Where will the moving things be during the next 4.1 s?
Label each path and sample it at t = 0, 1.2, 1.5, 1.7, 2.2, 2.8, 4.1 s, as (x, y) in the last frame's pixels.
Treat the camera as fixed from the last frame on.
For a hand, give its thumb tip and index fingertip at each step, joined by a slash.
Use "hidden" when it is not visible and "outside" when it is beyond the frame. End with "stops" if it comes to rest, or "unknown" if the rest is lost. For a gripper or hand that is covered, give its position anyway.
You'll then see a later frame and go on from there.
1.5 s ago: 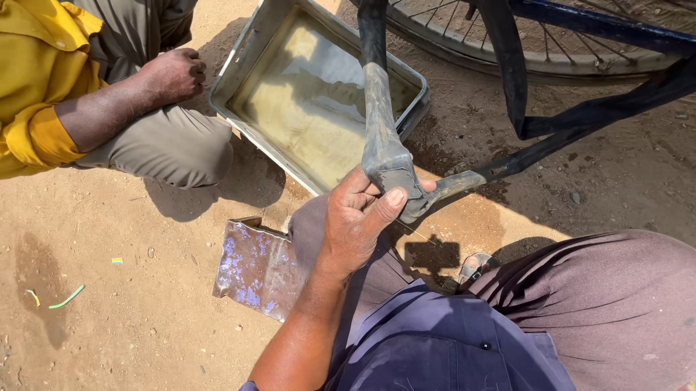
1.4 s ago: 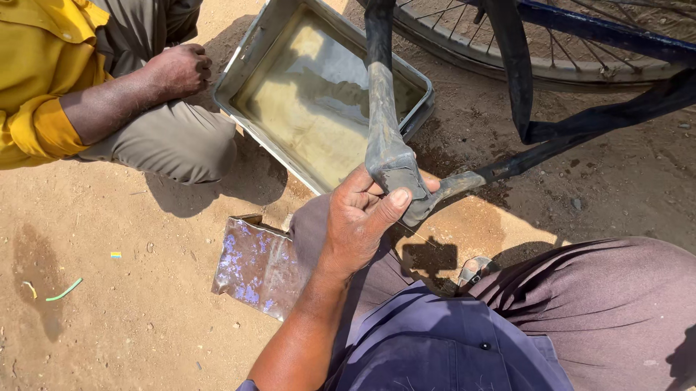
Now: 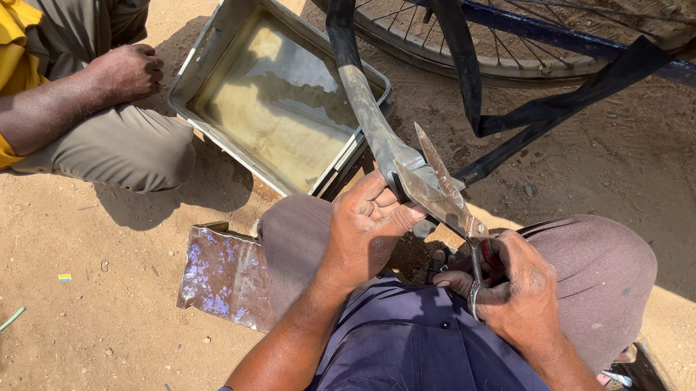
black rubber inner tube: (400, 168) (387, 175) (393, 175) (397, 177) (403, 178) (405, 177) (400, 173)
large metal scissors: (461, 217) (493, 218) (470, 241) (464, 227) (467, 216) (467, 220) (522, 202)
left hand: (419, 209)/(419, 174) (399, 197)/(406, 174) (401, 203)/(410, 176) (407, 207)/(405, 177) (411, 208)/(408, 181) (414, 198)/(412, 172) (412, 197)/(408, 165)
right hand: (435, 284)/(476, 248) (465, 255)/(493, 255) (447, 281)/(485, 257) (446, 271)/(488, 245) (447, 254)/(499, 244) (450, 264)/(501, 262) (487, 243)/(505, 246)

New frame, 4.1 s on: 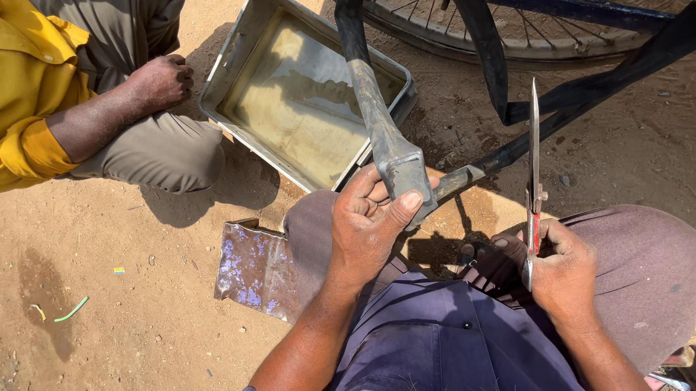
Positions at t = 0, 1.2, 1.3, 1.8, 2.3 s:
black rubber inner tube: (401, 169) (375, 200) (376, 199) stops
large metal scissors: (534, 195) (476, 212) (472, 212) (470, 212) (528, 190)
left hand: (412, 193)/(410, 161) (384, 225)/(376, 203) (386, 229)/(380, 205) (393, 238)/(391, 207) (389, 218)/(389, 204)
right hand: (498, 239)/(517, 241) (475, 259)/(518, 219) (473, 260)/(515, 218) (474, 263)/(521, 230) (489, 249)/(514, 238)

